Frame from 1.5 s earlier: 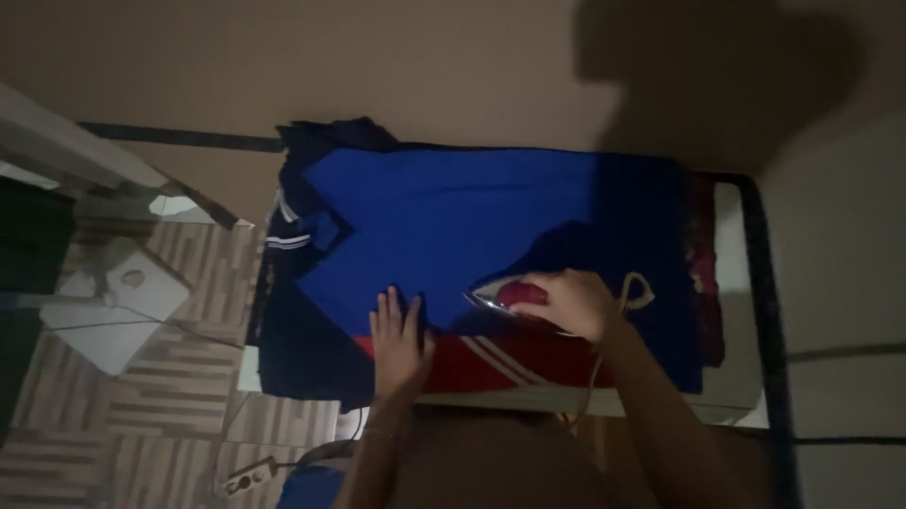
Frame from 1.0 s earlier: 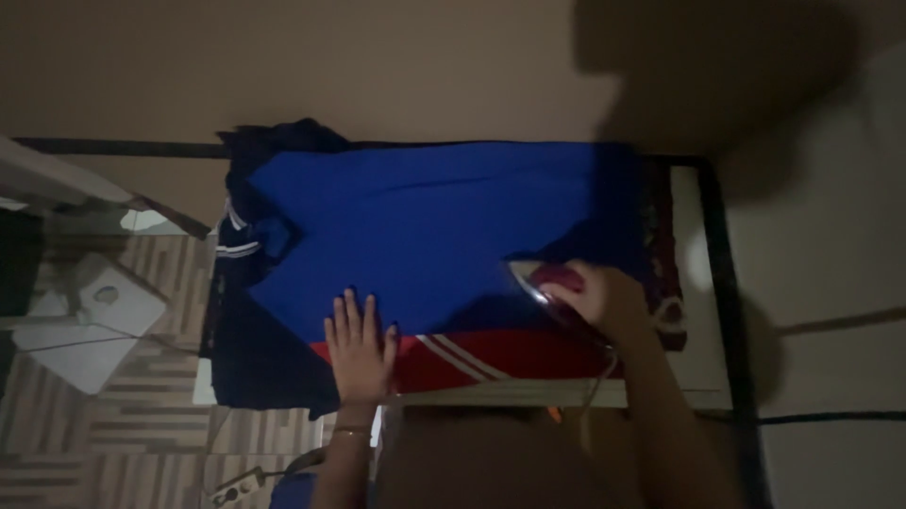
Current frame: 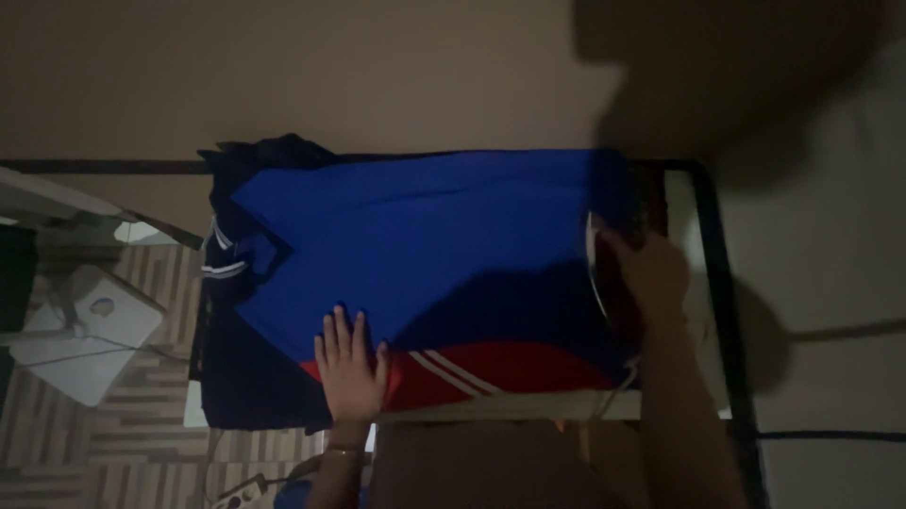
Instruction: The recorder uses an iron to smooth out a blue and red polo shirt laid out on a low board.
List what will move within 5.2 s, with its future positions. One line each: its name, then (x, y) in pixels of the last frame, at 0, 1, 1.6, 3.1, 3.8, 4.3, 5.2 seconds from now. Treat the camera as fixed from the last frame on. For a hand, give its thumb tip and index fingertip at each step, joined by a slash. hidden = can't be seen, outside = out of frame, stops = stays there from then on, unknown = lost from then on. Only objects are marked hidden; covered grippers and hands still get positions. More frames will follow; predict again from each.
red clothes iron: (617, 276) (544, 257) (466, 276) (321, 284) (284, 328) (326, 335) (472, 318)
left hand: (382, 344)/(357, 312) (382, 349)/(356, 316) (373, 353)/(351, 320) (252, 362)/(223, 329) (255, 364)/(224, 332) (253, 356)/(224, 323) (409, 346)/(387, 314)
right hand: (600, 236)/(638, 247) (521, 242)/(549, 233) (442, 261)/(466, 261) (295, 277)/(333, 273) (260, 331)/(284, 314) (309, 352)/(323, 323) (458, 321)/(477, 294)

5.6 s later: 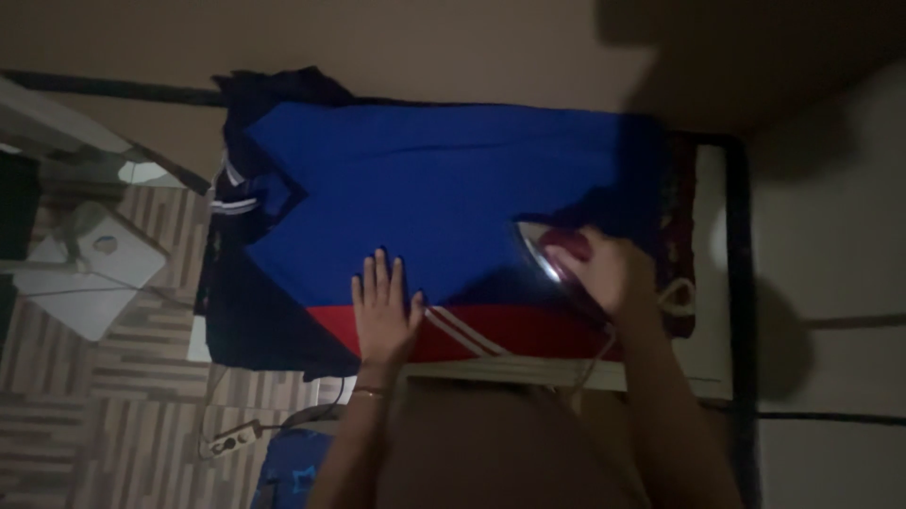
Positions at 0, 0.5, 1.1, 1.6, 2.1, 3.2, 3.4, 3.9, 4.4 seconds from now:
red clothes iron: (565, 262) (617, 286) (632, 243) (555, 261) (550, 214) (326, 243) (294, 248) (264, 247) (291, 250)
left hand: (418, 292)/(396, 257) (419, 289)/(396, 255) (419, 289)/(396, 256) (418, 289)/(395, 256) (412, 291)/(394, 260) (247, 297)/(216, 261) stops
right hand: (548, 252)/(579, 243) (604, 270)/(645, 264) (617, 195)/(661, 222) (536, 260)/(557, 243) (527, 185)/(552, 199) (304, 248)/(326, 235) (269, 250)/(297, 242) (239, 250)/(264, 233) (269, 259)/(293, 233)

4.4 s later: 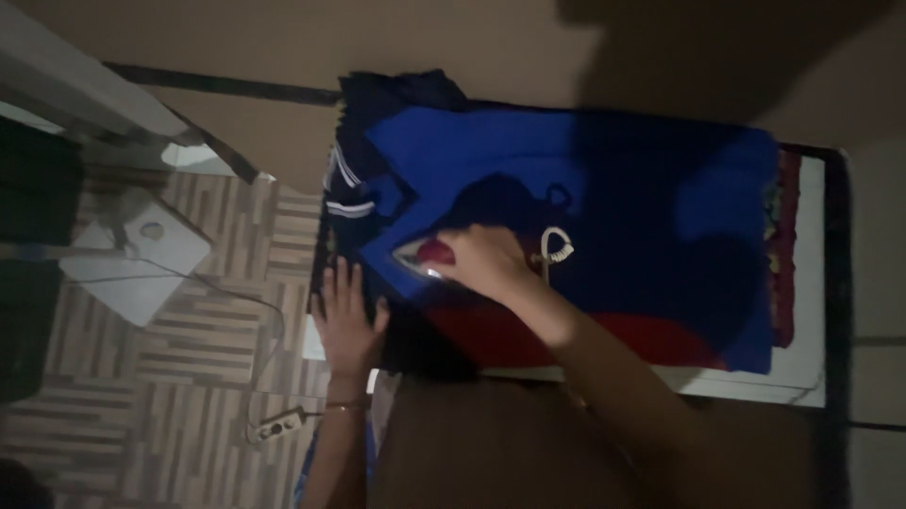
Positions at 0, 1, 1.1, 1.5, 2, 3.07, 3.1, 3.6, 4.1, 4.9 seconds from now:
red clothes iron: (444, 260) (614, 245) (619, 233) (584, 246) (554, 207) (482, 232) (487, 235) (450, 275) (459, 270) (603, 262)
left hand: (382, 300)/(356, 264) (526, 286)/(502, 251) (526, 286)/(501, 253) (522, 287)/(497, 254) (517, 284)/(492, 252) (393, 297)/(360, 264) (392, 297)/(360, 264) (393, 298)/(362, 264) (394, 291)/(365, 257) (448, 285)/(420, 255)
right hand: (426, 269)/(443, 242) (596, 249)/(612, 227) (599, 225)/(618, 218) (567, 251)/(578, 228) (532, 195)/(554, 185) (464, 225)/(492, 223) (469, 231)/(496, 229) (434, 282)/(445, 264) (445, 278)/(457, 258) (586, 263)/(597, 248)

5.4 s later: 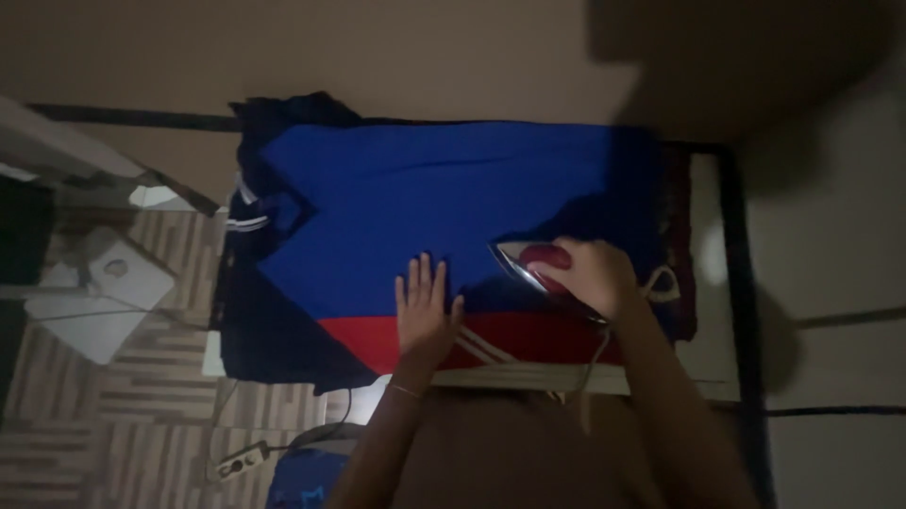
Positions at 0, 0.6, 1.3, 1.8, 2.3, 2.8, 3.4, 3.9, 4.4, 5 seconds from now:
red clothes iron: (546, 273) (628, 300) (645, 251) (559, 266) (537, 217) (472, 262) (450, 230) (386, 263) (408, 270) (595, 276)
left hand: (459, 299)/(439, 265) (467, 297)/(447, 262) (469, 298)/(450, 264) (471, 305)/(451, 267) (468, 302)/(449, 264) (352, 288)/(329, 259) (348, 291)/(324, 262) (298, 297)/(278, 265) (293, 294)/(273, 261) (302, 294)/(281, 262)
right hand: (532, 266)/(549, 251) (618, 289)/(647, 287) (633, 203)/(673, 213) (545, 256)/(557, 242) (518, 192)/(542, 189) (449, 260)/(465, 249) (415, 220)/(438, 213) (343, 260)/(373, 245) (374, 278)/(385, 255) (569, 252)/(601, 247)

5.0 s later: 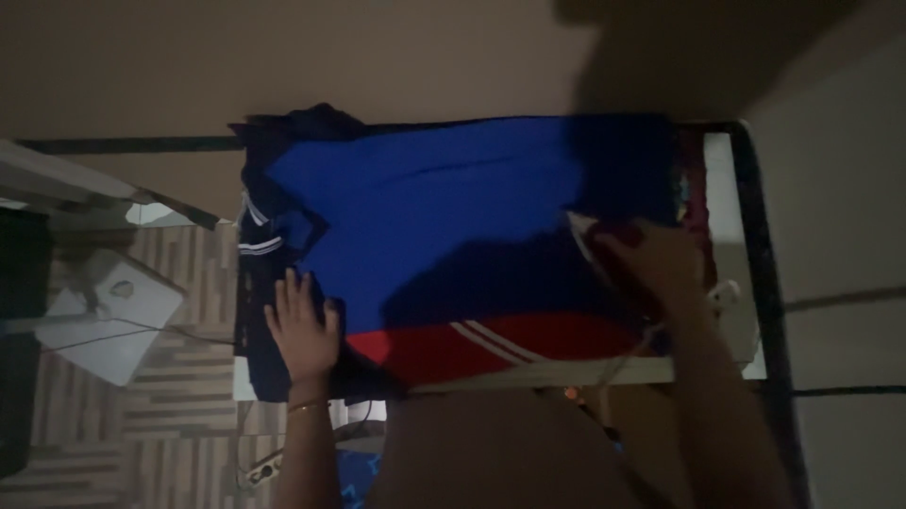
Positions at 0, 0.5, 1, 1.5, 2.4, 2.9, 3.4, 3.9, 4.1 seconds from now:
red clothes iron: (617, 259) (737, 260) (749, 251) stops
blue and red polo shirt: (460, 250) (460, 250) (460, 250) (470, 242) (480, 273) (465, 234) stops
left hand: (330, 303)/(305, 273) (396, 315)/(379, 290) (315, 366)/(275, 365) (307, 378)/(260, 390) (180, 406)/(188, 417) (230, 286)/(237, 298) (309, 339)/(262, 351) (329, 372)/(309, 376) (339, 356)/(339, 357)
right hand: (597, 239)/(626, 230) (728, 218)/(775, 181) (692, 278)/(702, 281) (677, 338)/(691, 347) (779, 363)/(784, 371) (738, 260)/(719, 250) (614, 265)/(637, 238) stops

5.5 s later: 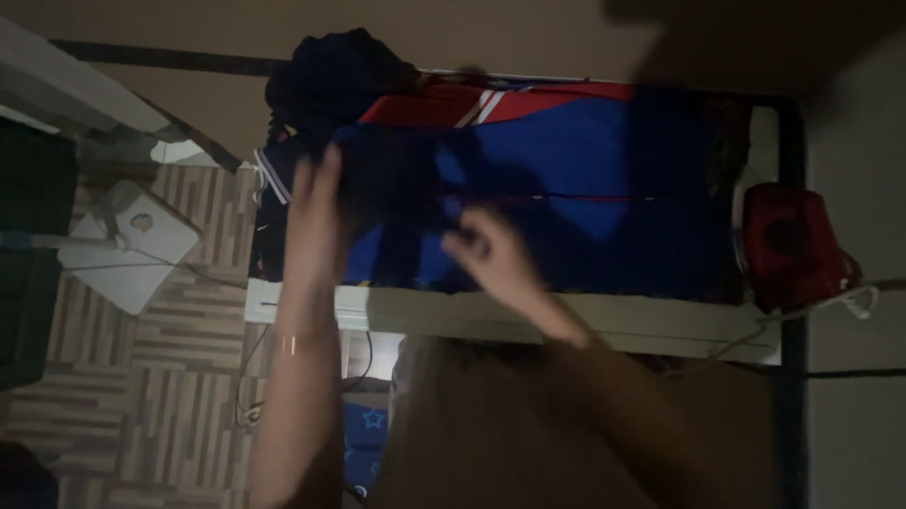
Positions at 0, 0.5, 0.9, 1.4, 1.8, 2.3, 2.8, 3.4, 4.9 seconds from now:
blue and red polo shirt: (488, 194) (493, 187) (498, 186) (496, 192) (498, 187) (496, 188) (497, 204) (490, 221) (487, 213)
left hand: (330, 161)/(321, 152) (369, 174)/(328, 145) (336, 159)/(322, 151) (296, 263)/(257, 257) (300, 263)/(282, 263) (264, 269)/(256, 263) (245, 296)/(252, 287) (265, 307)/(249, 298) (263, 303)/(260, 297)
right hand: (450, 248)/(457, 227) (679, 206)/(677, 209) (712, 199)/(716, 207) (710, 284)/(724, 274) (715, 268)/(721, 282) (722, 274)/(730, 277) (744, 298)/(756, 299) (725, 319)/(736, 314) (722, 300)/(734, 280)

